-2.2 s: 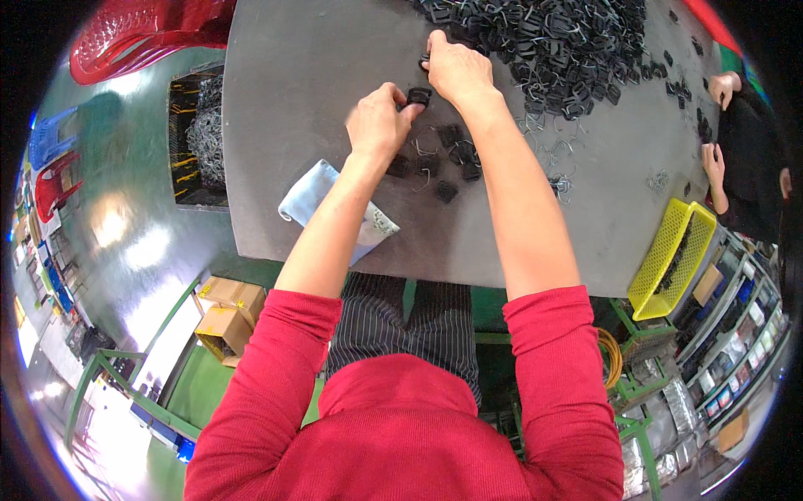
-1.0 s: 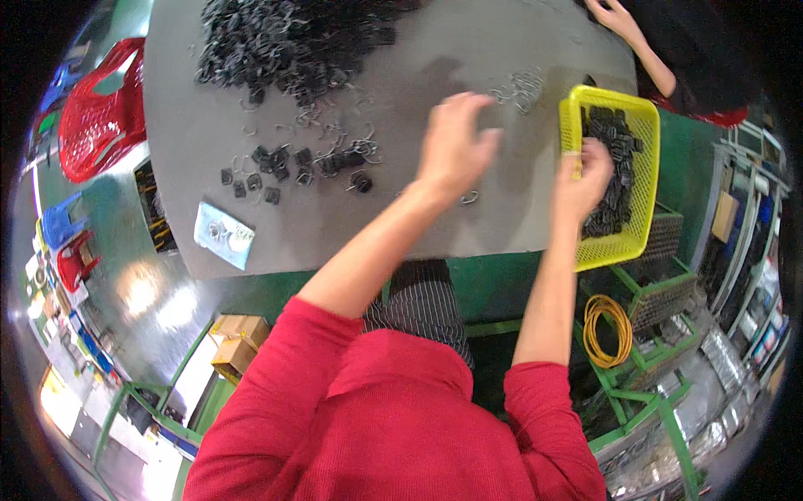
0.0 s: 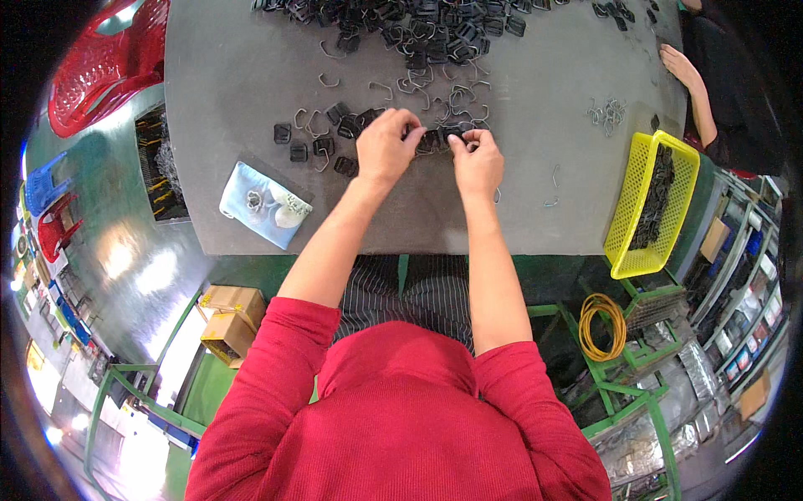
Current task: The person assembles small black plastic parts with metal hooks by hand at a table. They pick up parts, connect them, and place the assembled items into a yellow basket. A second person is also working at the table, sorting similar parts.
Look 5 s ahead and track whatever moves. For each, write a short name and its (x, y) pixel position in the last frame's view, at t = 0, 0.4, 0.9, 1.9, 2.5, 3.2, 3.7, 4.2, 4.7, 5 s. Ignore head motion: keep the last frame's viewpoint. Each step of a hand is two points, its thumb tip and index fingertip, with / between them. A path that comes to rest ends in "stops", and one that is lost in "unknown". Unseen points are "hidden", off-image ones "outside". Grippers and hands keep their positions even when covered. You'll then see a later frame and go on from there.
handful of black plastic buckles: (409, 130) (372, 126) hidden hidden hidden hidden (260, 178) (327, 148) (231, 168) (252, 149)
handful of black plastic buckles: (467, 138) (483, 132) (430, 138) (429, 107) (363, 121) (386, 108) (323, 100) (378, 126) (381, 172) (436, 142)
left hand: (425, 131)/(413, 125) (394, 129)/(371, 116) (328, 120)/(326, 120) (306, 103)/(316, 107) (275, 125)/(276, 126) (275, 141)/(281, 145) (266, 165)/(273, 162) (327, 142)/(316, 143) (221, 146)/(234, 144) (256, 148)/(244, 149)
right hand: (453, 140)/(469, 139) (488, 137)/(492, 138) (422, 139)/(441, 134) (409, 89)/(410, 86) (364, 121)/(371, 108) (379, 105)/(391, 102) (324, 105)/(323, 85) (362, 98)/(364, 101) (368, 181)/(367, 169) (422, 143)/(431, 136)

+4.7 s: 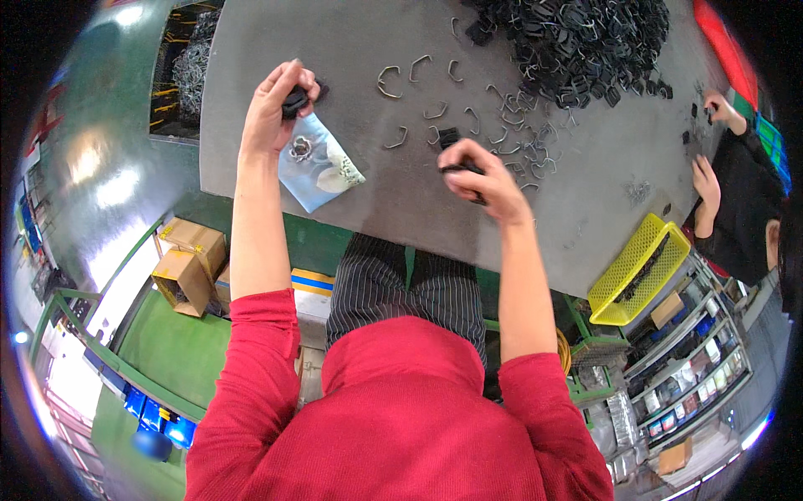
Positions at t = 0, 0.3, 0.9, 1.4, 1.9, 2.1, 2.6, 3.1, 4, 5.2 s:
light blue zip pouch: (311, 160) (311, 160) (311, 160) (311, 160) (311, 160) (311, 160) (311, 160) (311, 160) (311, 160) (541, 238)
bunch of loose metal hooks: (489, 119) (489, 119) (489, 119) (489, 119) (489, 119) (489, 119) (489, 119) (489, 119) (485, 116) (407, 87)
handful of black plastic buckles: (296, 100) (310, 88) (409, 110) (510, 161) (659, 273) hidden hidden hidden hidden hidden
handful of black plastic buckles: (467, 175) (511, 164) (526, 174) (578, 213) (651, 281) hidden hidden hidden hidden hidden
black plastic buckle: hidden hidden hidden (521, 194) (521, 194) (521, 194) (561, 226) hidden hidden hidden
left hand: (297, 70)/(309, 74) (318, 88)/(300, 83) (440, 119)/(427, 116) (519, 173)/(503, 166) (655, 286)/(662, 263) (586, 217)/(593, 203) (548, 218)/(559, 209) (561, 231)/(581, 215) (539, 168)/(555, 142) (350, 140)/(344, 111)
right hand: (452, 180)/(451, 166) (499, 160)/(507, 155) (519, 165)/(519, 169) (582, 212)/(579, 211) (653, 275)/(659, 279) (627, 255)/(639, 252) (553, 218)/(550, 205) (646, 265)/(658, 263) (580, 152)/(596, 134) (538, 247)/(549, 232)

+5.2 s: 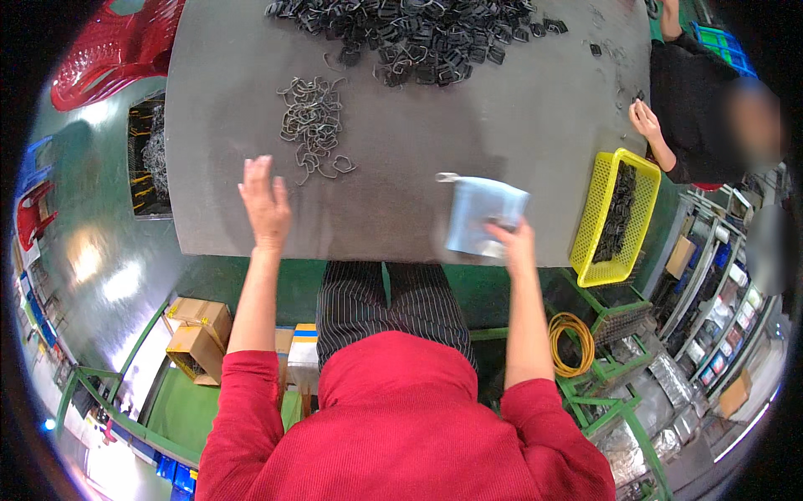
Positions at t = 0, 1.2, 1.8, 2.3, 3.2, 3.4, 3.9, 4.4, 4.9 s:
light blue zip pouch: (486, 218) (554, 228) stops
bunch of loose metal hooks: (312, 123) (157, 141) hidden hidden hidden hidden hidden hidden hidden
clump of black buckles and metal hooks: hidden hidden (389, 50) (412, 80) (410, 113) (401, 104) hidden hidden hidden
handful of black plastic buckles: hidden hidden hidden hidden hidden hidden (452, 107) (472, 116) (466, 84)
handful of black plastic buckles: hidden hidden hidden hidden hidden (492, 154) (506, 123) (532, 153) (566, 191)
left hand: (279, 179)/(268, 157) (166, 148)/(163, 138) (339, 26)/(317, 8) (411, 97)/(398, 81) (481, 133)/(489, 111) (476, 124)/(487, 113) (458, 107)/(459, 111) (482, 118)/(482, 120) (476, 85)/(453, 79)
right hand: (485, 228)/(495, 210) (458, 159)/(468, 130) (418, 65)/(452, 54) (427, 87)/(440, 75) (532, 166)/(546, 153) (489, 165)/(504, 153) (500, 107)/(497, 106) (531, 145)/(528, 145) (579, 182)/(570, 172)

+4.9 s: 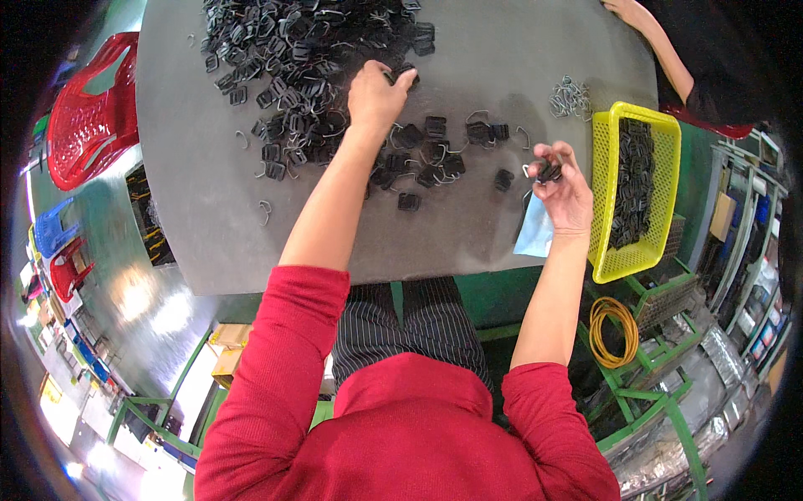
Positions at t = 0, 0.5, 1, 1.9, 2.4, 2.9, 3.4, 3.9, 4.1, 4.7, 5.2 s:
handful of black plastic buckles: (401, 75) (420, 118) (493, 131) (404, 116) (388, 128) (397, 161) (307, 175) (365, 188) (348, 173) (348, 152) (363, 183)
handful of black plastic buckles: (547, 170) (513, 153) (515, 187) (460, 158) (445, 145) (488, 145) (471, 130) (455, 116) (449, 111) (406, 106) (379, 158)
left hand: (411, 73)/(388, 74) (448, 99)/(447, 100) (523, 135)/(511, 135) (409, 122)/(404, 114) (397, 133)/(394, 126) (407, 166)/(391, 157) (308, 144)/(321, 155) (374, 192)/(370, 187) (356, 147)/(364, 150) (357, 144)/(360, 141) (378, 173)/(361, 175)
right hand: (561, 155)/(549, 144) (512, 155)/(517, 149) (515, 190)/(525, 183) (465, 159)/(472, 155) (444, 147)/(455, 138) (490, 150)/(496, 146) (364, 150)/(389, 118) (495, 111)/(500, 109) (455, 111)/(476, 112) (406, 113)/(426, 102) (381, 155)/(390, 141)

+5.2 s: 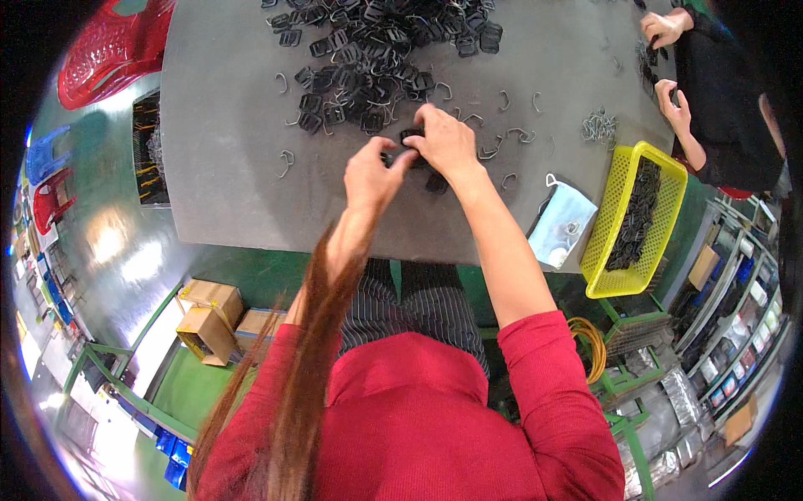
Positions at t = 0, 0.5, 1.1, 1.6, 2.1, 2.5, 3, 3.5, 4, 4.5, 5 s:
handful of black plastic buckles: (391, 157) (398, 176) (426, 187) hidden hidden hidden hidden hidden hidden hidden hidden
handful of black plastic buckles: (412, 137) (451, 161) (524, 165) (647, 222) hidden hidden hidden hidden hidden hidden hidden
handful of black plastic buckles: hidden hidden hidden hidden hidden hidden hidden (362, 110) (399, 106) (342, 103) (394, 124)
handful of black plastic buckles: hidden hidden hidden hidden hidden hidden hidden (464, 91) (504, 124) (499, 116) (520, 123)
left hand: (409, 150)/(390, 149) (415, 163)/(413, 167) (430, 188)/(418, 179) (618, 201)/(607, 190) (407, 216)/(421, 209) (347, 115)/(300, 84) (445, 120)/(444, 105) (378, 108)/(378, 101) (402, 113)/(402, 102) (346, 102)/(344, 97) (398, 127)/(384, 122)
right hand: (414, 134)/(425, 122) (446, 161)/(455, 151) (521, 155)/(522, 158) (649, 213)/(647, 217) (455, 208)/(472, 198) (562, 196)/(569, 198) (493, 156)/(522, 129) (461, 94)/(472, 88) (507, 127)/(514, 123) (500, 92)/(491, 94) (497, 91)/(512, 93)

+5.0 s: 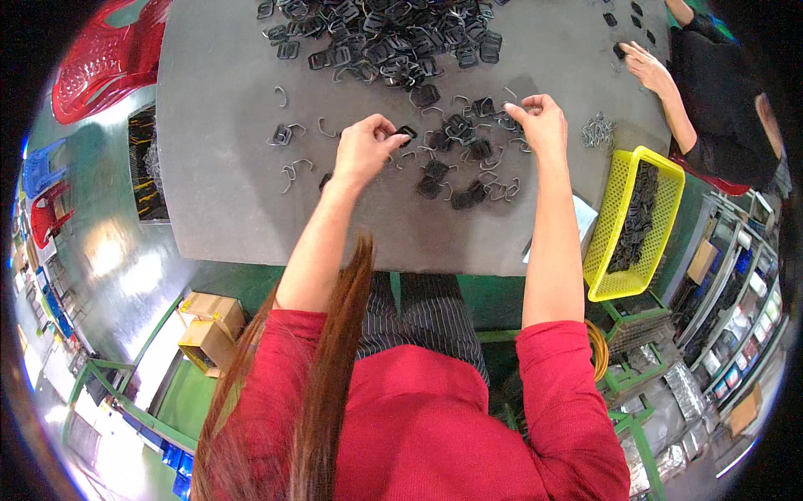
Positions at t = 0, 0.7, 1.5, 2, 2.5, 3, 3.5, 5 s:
handful of black plastic buckles: (399, 135) (482, 105) (415, 115) (405, 117) (390, 130) (374, 144) (415, 142) (417, 138)
handful of black plastic buckles: (525, 136) (552, 146) (531, 162) (496, 139) (545, 173) (446, 94) (526, 186) (452, 186)
left hand: (404, 139)/(389, 133) (489, 113)/(472, 95) (428, 114)/(414, 103) (425, 115)/(416, 103) (482, 158)/(474, 138) (374, 135)/(377, 128) (432, 136)/(424, 138) (427, 139)/(421, 133)
right hand: (503, 103)/(517, 104) (544, 124)/(541, 118) (537, 143)/(530, 139) (494, 139)/(498, 144) (549, 153)/(539, 148) (447, 99)/(456, 95) (524, 163)/(516, 164) (450, 190)/(462, 180)

